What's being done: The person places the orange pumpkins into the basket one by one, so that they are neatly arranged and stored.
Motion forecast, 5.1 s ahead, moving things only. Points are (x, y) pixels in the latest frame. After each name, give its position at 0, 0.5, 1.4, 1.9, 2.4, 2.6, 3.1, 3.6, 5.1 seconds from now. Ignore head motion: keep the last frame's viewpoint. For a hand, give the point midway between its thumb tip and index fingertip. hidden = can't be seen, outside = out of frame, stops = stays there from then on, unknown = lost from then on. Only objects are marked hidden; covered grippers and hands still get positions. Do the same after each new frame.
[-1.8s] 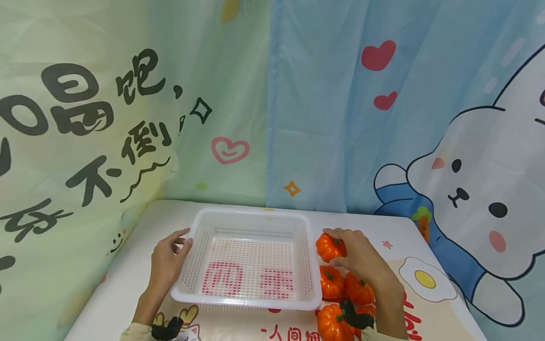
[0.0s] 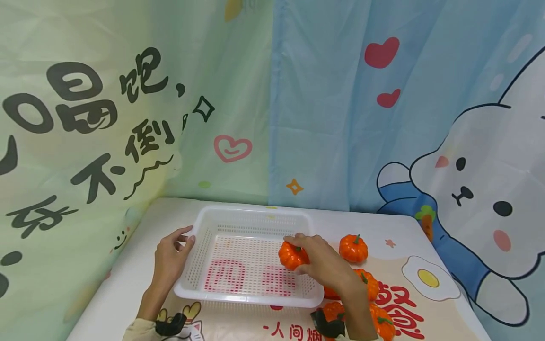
small orange pumpkin: (293, 255) (281, 259) (263, 265) (257, 268) (248, 271) (245, 272) (241, 273) (236, 274) (223, 277)
right hand: (295, 253) (284, 257) (266, 263) (260, 265) (250, 269) (247, 272) (243, 272) (239, 272) (227, 273)

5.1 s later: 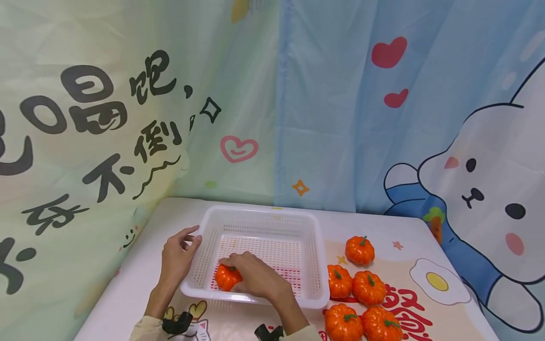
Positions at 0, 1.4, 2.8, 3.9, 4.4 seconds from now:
right hand: (233, 273) (223, 276) (227, 272) (262, 253) (283, 246)

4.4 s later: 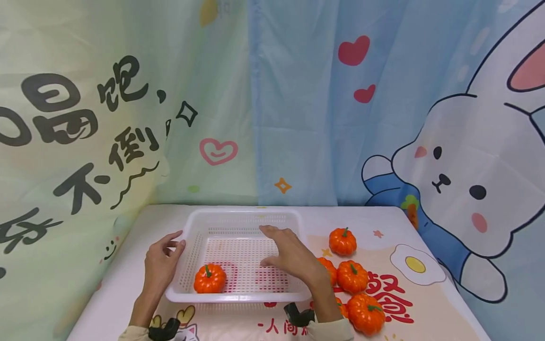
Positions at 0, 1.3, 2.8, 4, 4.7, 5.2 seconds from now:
right hand: (267, 243) (326, 233) (347, 230) (345, 235) stops

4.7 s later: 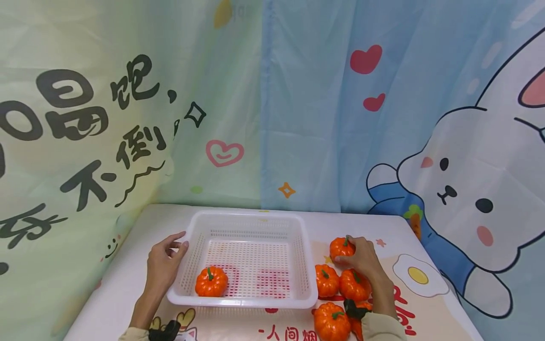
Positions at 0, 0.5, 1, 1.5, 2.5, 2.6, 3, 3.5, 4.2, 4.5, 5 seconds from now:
small orange pumpkin: (342, 250) (343, 249) (345, 248) (347, 245) (341, 241) (340, 241) (337, 240) (330, 237) (318, 238) (311, 237) (302, 237)
right hand: (345, 244) (346, 243) (348, 243) (349, 241) (343, 237) (342, 236) (338, 235) (331, 233) (318, 235) (313, 234) (303, 236)

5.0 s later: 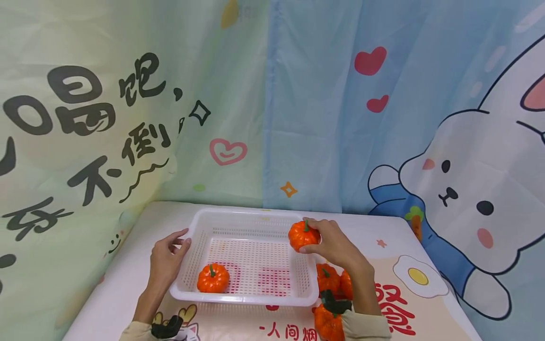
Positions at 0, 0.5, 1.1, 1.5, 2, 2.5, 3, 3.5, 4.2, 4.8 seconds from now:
small orange pumpkin: (304, 236) (294, 236) (285, 237) (280, 235) (272, 237) (260, 234) (248, 236) (242, 238) (235, 239) (229, 239)
right hand: (304, 235) (296, 235) (286, 234) (281, 235) (273, 237) (262, 236) (249, 238) (245, 238) (238, 238) (234, 237)

